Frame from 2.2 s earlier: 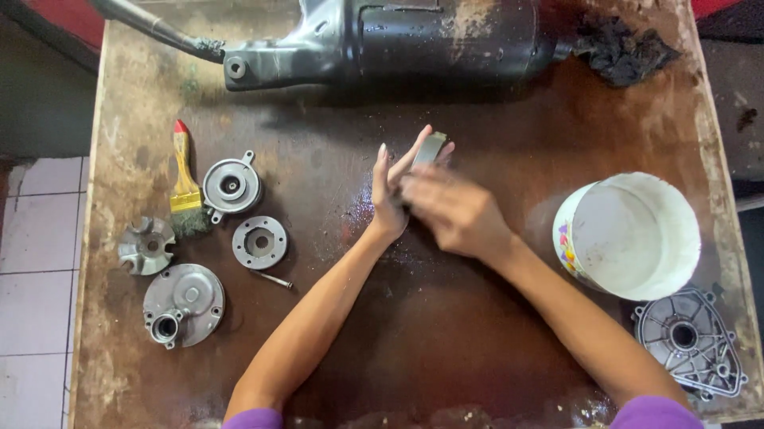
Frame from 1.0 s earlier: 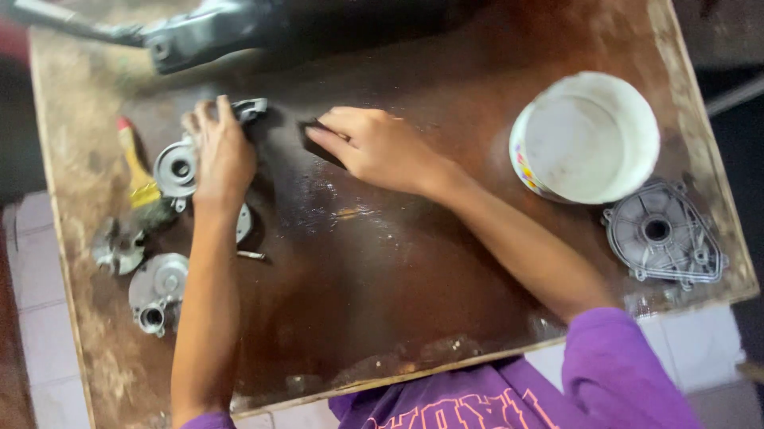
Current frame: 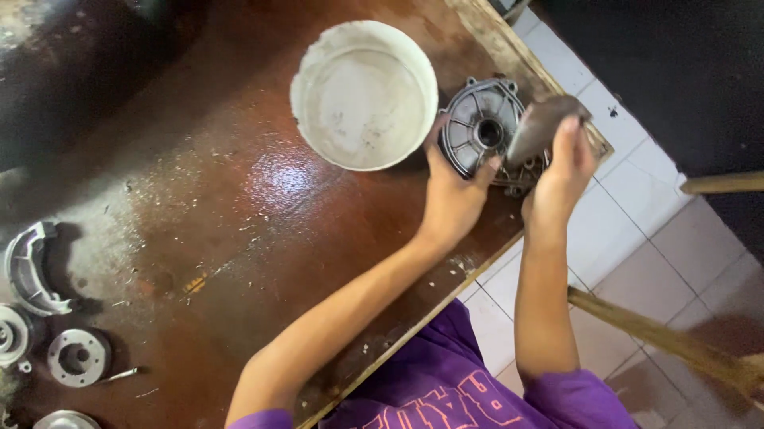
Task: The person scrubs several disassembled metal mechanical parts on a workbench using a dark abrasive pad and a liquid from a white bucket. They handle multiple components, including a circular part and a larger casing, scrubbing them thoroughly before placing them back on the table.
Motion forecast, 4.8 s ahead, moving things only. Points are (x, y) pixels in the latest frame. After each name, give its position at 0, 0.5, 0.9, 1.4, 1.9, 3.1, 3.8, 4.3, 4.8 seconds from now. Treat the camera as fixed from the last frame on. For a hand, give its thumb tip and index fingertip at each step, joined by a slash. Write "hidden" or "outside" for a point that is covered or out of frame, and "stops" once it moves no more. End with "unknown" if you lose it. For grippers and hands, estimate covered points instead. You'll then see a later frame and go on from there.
dark folded abrasive sheet: (541, 127) (477, 70) (306, 100) hidden hidden (83, 225) (72, 215) (85, 207) (130, 226)
large ribbed metal casing: (489, 135) (333, 161) (128, 202) (130, 205) (119, 210) (104, 223) (88, 232) (102, 235) (123, 233)
left hand: (500, 160)/(445, 116) (307, 185)/(311, 157) (84, 235)/(131, 194) (83, 240)/(140, 203) (74, 240)/(129, 193) (74, 246)/(131, 200) (73, 245)/(126, 201) (98, 224)/(132, 200) (110, 215)/(112, 209)
right hand: (568, 125)/(547, 117) (514, 73)/(503, 58) (310, 115)/(317, 111) (112, 257)/(78, 254) (111, 230)/(84, 232) (127, 214)/(73, 223) (107, 219)/(78, 218) (107, 213)/(101, 192) (160, 234)/(136, 236)

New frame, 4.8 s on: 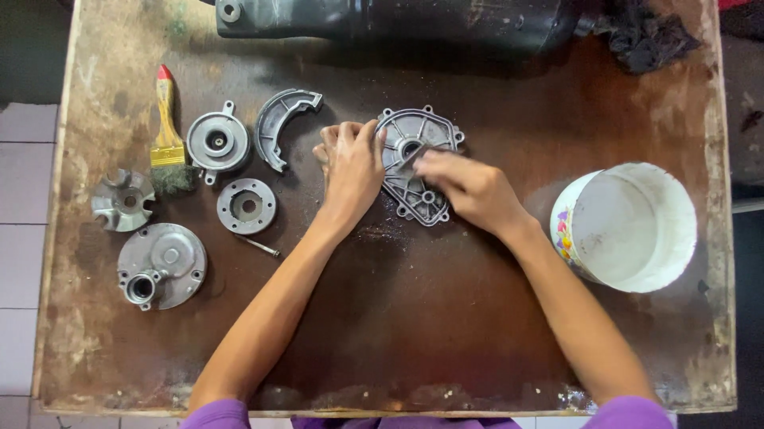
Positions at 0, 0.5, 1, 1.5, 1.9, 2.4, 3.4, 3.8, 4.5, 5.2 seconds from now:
dark folded abrasive sheet: (417, 160) (423, 147) (424, 152) (414, 178) (423, 153) (417, 159) (410, 183) (393, 171) (385, 162) (402, 158)
left hand: (387, 133)/(376, 126) (389, 126)/(388, 115) (393, 121)/(390, 116) (391, 127)/(390, 120) (393, 125)/(392, 115) (388, 125)/(390, 99) (391, 122)/(398, 112) (389, 123)/(392, 104) (385, 127)/(383, 96) (383, 124)/(383, 98)
right hand: (427, 183)/(415, 170) (429, 172)/(423, 172) (441, 168)/(441, 162) (436, 175)/(434, 169) (439, 168)/(428, 163) (437, 162)/(430, 146) (418, 197)/(415, 187) (414, 169)/(400, 151) (401, 162)/(394, 152) (421, 159)/(407, 146)

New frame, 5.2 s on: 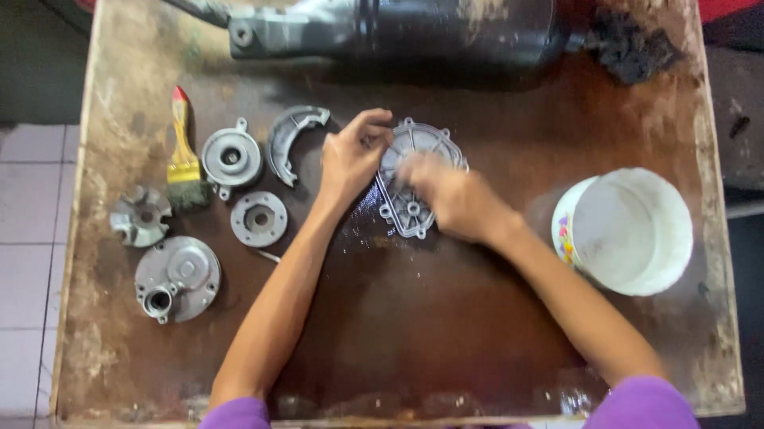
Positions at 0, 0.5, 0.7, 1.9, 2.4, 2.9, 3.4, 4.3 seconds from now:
dark folded abrasive sheet: (406, 174) (412, 205) (418, 185) (422, 178) (419, 187) (421, 191) (420, 197) (418, 175)
left hand: (387, 142)/(386, 119) (393, 144)/(394, 124) (393, 149)/(397, 130) (394, 148)/(397, 132) (396, 143)/(398, 128) (397, 141)/(400, 129) (396, 142)/(400, 131) (397, 147)/(400, 136)
right hand: (423, 174)/(410, 162) (439, 196)/(423, 187) (445, 184)/(432, 167) (438, 183)/(434, 172) (444, 179)/(429, 169) (432, 199)/(423, 189) (430, 204)/(422, 197) (441, 176)/(429, 163)

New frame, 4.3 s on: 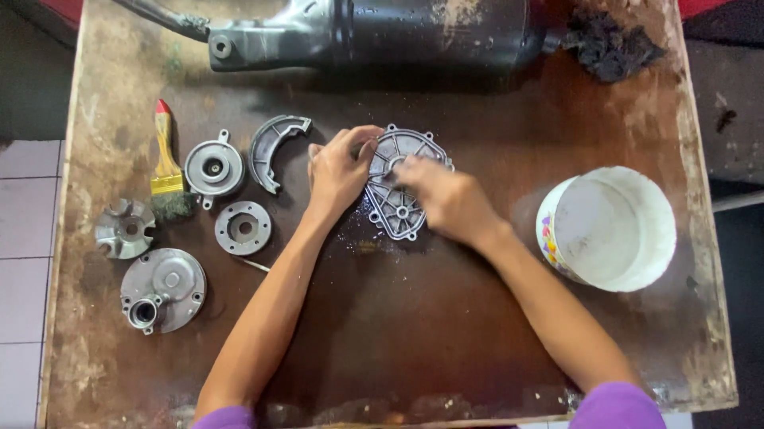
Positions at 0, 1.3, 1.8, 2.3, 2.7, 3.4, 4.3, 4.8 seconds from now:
dark folded abrasive sheet: (398, 175) (394, 192) (395, 192) (376, 174) (373, 175) (412, 178) (372, 207) (637, 150)
large ribbed metal casing: (402, 179) (402, 179) (402, 179) (402, 179) (402, 179) (402, 179) (335, 197) (333, 196)
left hand: (377, 148)/(380, 137) (376, 146)/(378, 135) (375, 143)/(376, 133) (371, 143)/(366, 128) (370, 143)/(368, 128) (370, 144)/(369, 130) (310, 176)/(319, 148) (542, 164)/(543, 151)
right hand: (422, 176)/(408, 163) (406, 205)/(394, 199) (406, 207)/(394, 195) (398, 194)/(379, 187) (386, 177)/(378, 169) (427, 187)/(422, 171) (380, 222)/(366, 207) (651, 132)/(656, 126)

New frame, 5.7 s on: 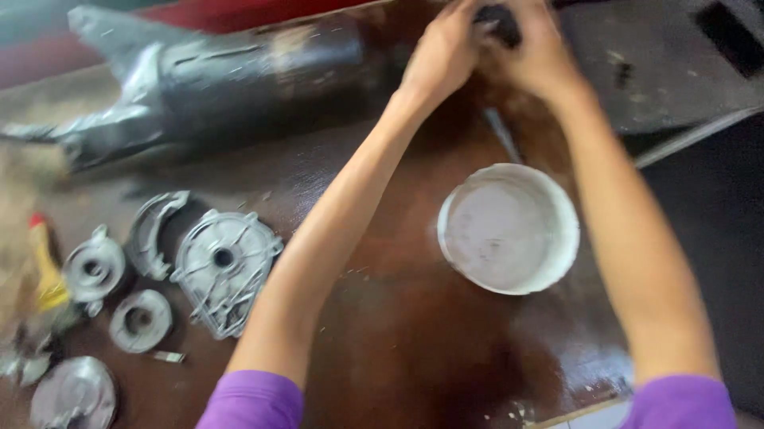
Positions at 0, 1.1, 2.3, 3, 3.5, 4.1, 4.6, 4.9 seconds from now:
large ribbed metal casing: (226, 269) (218, 275) (293, 192) (289, 187) (282, 206) (272, 189) stops
crumpled dark rag: (498, 24) (216, 283) (310, 235) (211, 212) (196, 191) (183, 241) (207, 203) (219, 233)
left hand: (480, 26)/outside (201, 289)/(151, 255) (214, 201)/(299, 187) (224, 214)/(256, 187) (208, 221)/(281, 222) (182, 214)/(262, 189) (187, 208)/(254, 178) (185, 210)/(261, 182)
right hand: (489, 42)/(497, 1) (239, 271)/(213, 254) (310, 236)/(330, 203) (253, 206)/(230, 199) (235, 205)/(215, 197) (234, 232)/(210, 229) (258, 218)/(237, 213) (256, 212)/(233, 208)

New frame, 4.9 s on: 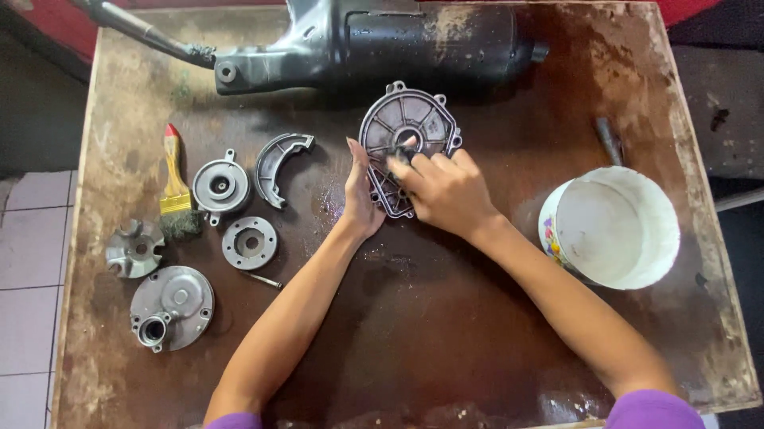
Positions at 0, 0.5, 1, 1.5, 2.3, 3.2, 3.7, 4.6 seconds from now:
large ribbed metal casing: (407, 148) (398, 147) (405, 146) (403, 146) (403, 147) (405, 149) (407, 153) (421, 158)
crumpled dark rag: (403, 160) (403, 168) (417, 168) (432, 148) (429, 145) (416, 169) (415, 164) (441, 126)
left hand: (346, 143)/(400, 136) (341, 145)/(379, 129) (346, 139)/(392, 129) (345, 142)/(386, 131) (351, 143)/(364, 133) (347, 141)/(374, 135) (354, 146)/(355, 139) (379, 151)/(395, 168)
right hand: (419, 154)/(409, 144) (423, 177)/(409, 154) (424, 170)/(419, 154) (429, 169)/(434, 151) (429, 163)/(429, 152) (428, 169)/(431, 156) (431, 166)/(433, 150) (434, 157)/(441, 139)

